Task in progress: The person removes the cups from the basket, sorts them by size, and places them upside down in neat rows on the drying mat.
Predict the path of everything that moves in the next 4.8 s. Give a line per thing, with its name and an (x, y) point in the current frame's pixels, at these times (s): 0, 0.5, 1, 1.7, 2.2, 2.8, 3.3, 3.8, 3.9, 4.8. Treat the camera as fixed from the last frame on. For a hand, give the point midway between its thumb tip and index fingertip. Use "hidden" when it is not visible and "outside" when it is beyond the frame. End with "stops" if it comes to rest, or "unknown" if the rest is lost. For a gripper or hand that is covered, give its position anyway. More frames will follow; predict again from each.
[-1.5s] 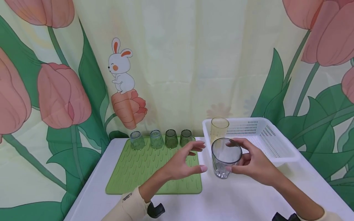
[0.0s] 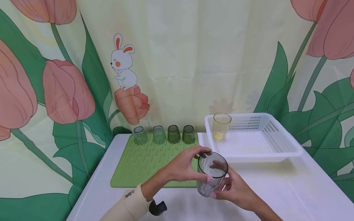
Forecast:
tall gray transparent cup: (211, 174) (210, 169) (207, 165) (211, 162) (207, 160) (198, 160) (185, 154) (173, 148) (171, 148) (161, 145)
left hand: (214, 166) (212, 160) (200, 158) (196, 158) (192, 159) (186, 166) (171, 164) (152, 169) (147, 169) (131, 178)
right hand: (214, 178) (205, 184) (216, 179) (226, 167) (225, 162) (213, 155) (196, 147) (180, 140) (177, 139) (160, 135)

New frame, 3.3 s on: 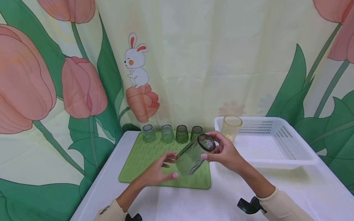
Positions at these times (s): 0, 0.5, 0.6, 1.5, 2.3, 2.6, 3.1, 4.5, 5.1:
tall gray transparent cup: (194, 155) (182, 148) (180, 147) (170, 144) (158, 141) (152, 142) (146, 140) (142, 142) (142, 142)
left hand: (179, 164) (160, 167) (155, 167) (139, 174) stops
right hand: (206, 148) (189, 140) (186, 139) (170, 134) (159, 131) (153, 133) (147, 132) (146, 135) (153, 140)

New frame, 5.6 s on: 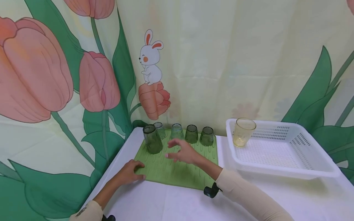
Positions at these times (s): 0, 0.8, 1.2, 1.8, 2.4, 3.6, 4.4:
left hand: (146, 173) (157, 168) (169, 162) (183, 156) (194, 151) (204, 146) (208, 147)
right hand: (168, 151) (189, 161) (203, 164) (222, 159) (238, 133) (250, 123) (250, 130)

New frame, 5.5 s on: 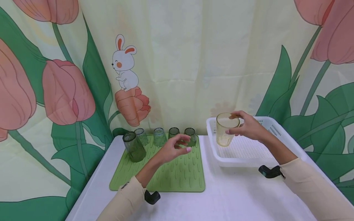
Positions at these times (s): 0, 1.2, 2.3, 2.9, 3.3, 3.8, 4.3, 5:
tall yellow transparent cup: (226, 130) (208, 156) (198, 163) (202, 162) (200, 159) (207, 157) (204, 158) (194, 161)
left hand: (192, 144) (205, 151) (201, 155) (204, 154) (198, 153) (192, 153) (189, 160) (181, 167)
right hand: (231, 123) (212, 153) (207, 161) (196, 172) (202, 172) (215, 163) (216, 158) (206, 155)

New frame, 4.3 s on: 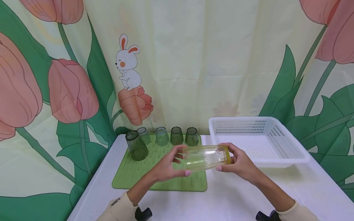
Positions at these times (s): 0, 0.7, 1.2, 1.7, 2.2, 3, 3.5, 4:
tall yellow transparent cup: (206, 157) (196, 160) (185, 155) (176, 148) (171, 147) (164, 146) (162, 145) (161, 145)
left hand: (191, 159) (183, 166) (167, 166) (152, 172) (142, 176) (139, 179) stops
right hand: (218, 157) (208, 154) (195, 147) (181, 142) (173, 139) (164, 137) (161, 136) (160, 137)

